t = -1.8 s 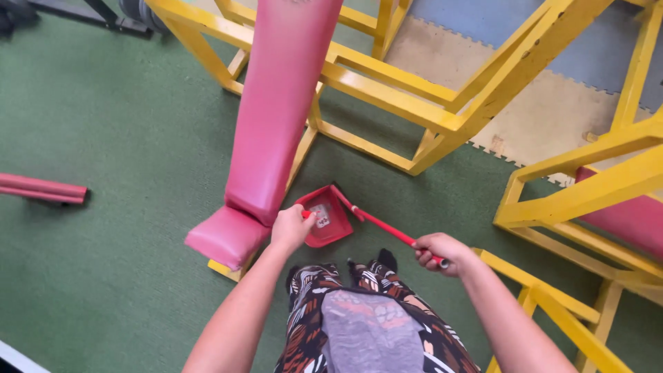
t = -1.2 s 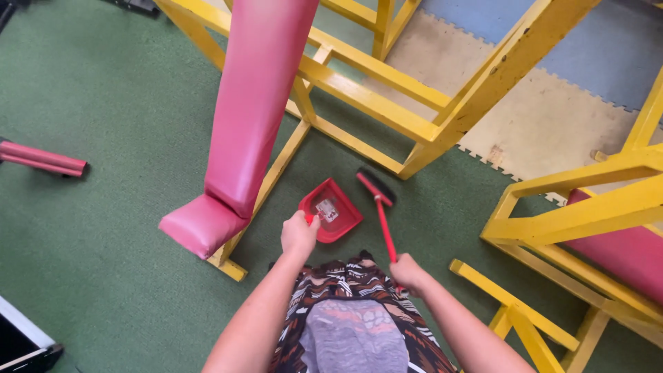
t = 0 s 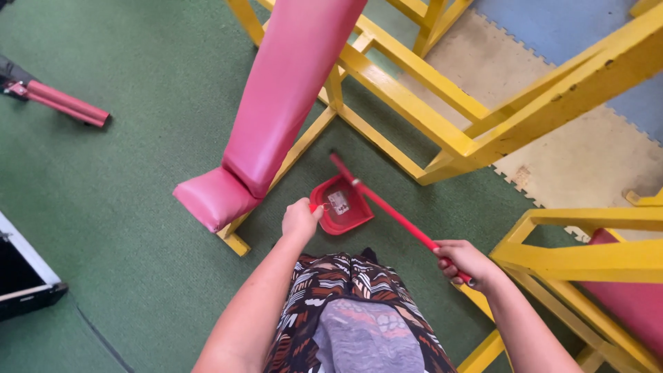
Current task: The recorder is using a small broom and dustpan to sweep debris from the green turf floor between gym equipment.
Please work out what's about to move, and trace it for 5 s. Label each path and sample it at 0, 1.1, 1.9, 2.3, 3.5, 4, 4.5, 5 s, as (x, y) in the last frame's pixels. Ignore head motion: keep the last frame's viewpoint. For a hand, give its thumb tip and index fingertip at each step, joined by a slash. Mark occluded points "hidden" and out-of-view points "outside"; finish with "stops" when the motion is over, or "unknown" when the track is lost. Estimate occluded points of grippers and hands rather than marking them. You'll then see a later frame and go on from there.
red long-handled dustpan: (340, 205) (346, 224) (368, 236) (438, 262) (474, 252) (475, 241) (477, 232) (473, 242)
small red broom: (390, 210) (459, 279) (386, 306) (476, 310) (510, 284) (542, 260) (517, 226) (539, 261)
left hand: (322, 207)/(310, 209) (329, 226)/(319, 231) (359, 250)/(345, 249) (414, 249)/(398, 254) (460, 249)/(442, 246) (471, 245)/(455, 242) (468, 241)/(450, 243) (461, 241)/(445, 240)
right hand: (435, 250)/(430, 250) (474, 315)/(476, 327) (383, 370)/(383, 354) (474, 362)/(473, 350) (501, 333)/(494, 338) (570, 319)/(559, 308) (517, 280)/(515, 277) (577, 328)/(574, 308)

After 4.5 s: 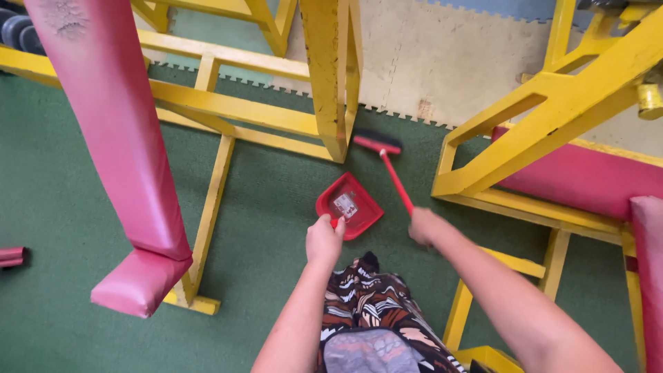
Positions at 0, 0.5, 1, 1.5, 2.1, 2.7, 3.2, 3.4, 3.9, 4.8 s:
red long-handled dustpan: (348, 207) (351, 217) (345, 225) (325, 232) (325, 226) (323, 228) (321, 230) (321, 226) (310, 226) (315, 226)
small red broom: (395, 178) (421, 202) (385, 256) (399, 262) (388, 271) (378, 264) (365, 281) (389, 266) (343, 278) (393, 194)
left hand: (342, 220)/(331, 229) (338, 222)/(327, 228) (334, 228)/(321, 231) (307, 237)/(295, 239) (314, 231)/(302, 229) (318, 229)/(307, 224) (317, 229)/(305, 226) (318, 229)/(307, 226) (317, 222)/(306, 221) (301, 245)/(300, 256)
right hand: (414, 228)/(417, 224) (471, 249)/(468, 230) (411, 310)/(408, 296) (380, 311)/(376, 317) (379, 331)/(378, 323) (383, 333)/(387, 318) (383, 348)/(386, 332) (378, 325)/(381, 317) (357, 337)/(357, 322) (414, 225)/(415, 229)

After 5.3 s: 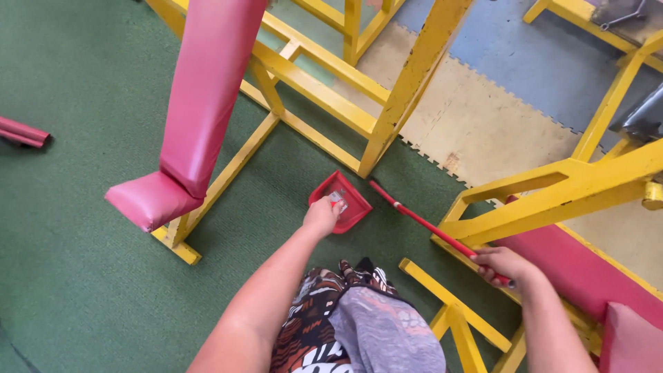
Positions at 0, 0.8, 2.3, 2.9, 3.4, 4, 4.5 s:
red long-handled dustpan: (341, 203) (275, 221) (243, 274) (181, 315) outside outside outside
small red broom: (427, 226) (387, 243) (285, 264) (225, 317) (123, 372) outside outside
left hand: (342, 202)/(331, 208) (263, 213)/(262, 220) (235, 279)/(234, 286) (173, 358)/(184, 362) outside outside outside
right hand: (473, 256)/(468, 254) (424, 290)/(421, 286) (330, 274)/(324, 271) (264, 310)/(261, 301) (158, 361)/(166, 357) outside outside

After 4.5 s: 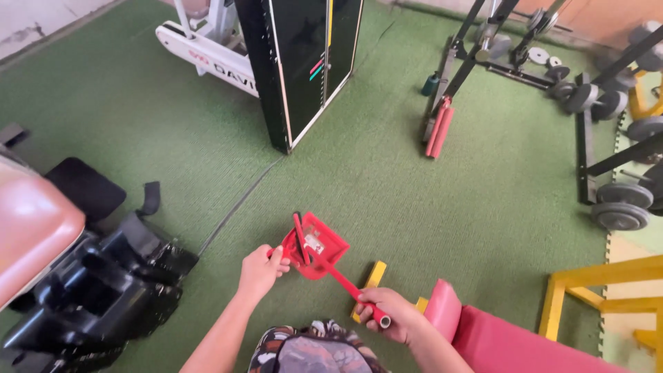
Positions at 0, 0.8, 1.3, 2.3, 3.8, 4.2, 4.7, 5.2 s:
red long-handled dustpan: (314, 246) (324, 197) (328, 169) (334, 144) (333, 138) (334, 140) (332, 135) (332, 135)
small red broom: (337, 276) (318, 160) (330, 109) (359, 73) (302, 67) (299, 81) (302, 86) (302, 86)
left hand: (279, 249)/(280, 259) (286, 135)/(282, 146) (300, 91)/(296, 102) (329, 52)/(321, 57) (301, 57)/(295, 51) (300, 64)/(294, 68) (295, 67)/(290, 77) (288, 108)/(270, 112)
right hand: (360, 298)/(362, 301) (327, 162)/(325, 169) (340, 100)/(339, 106) (367, 62)/(368, 65) (313, 41)/(311, 46) (307, 56)/(317, 50) (311, 56)/(311, 52) (301, 101)/(293, 98)

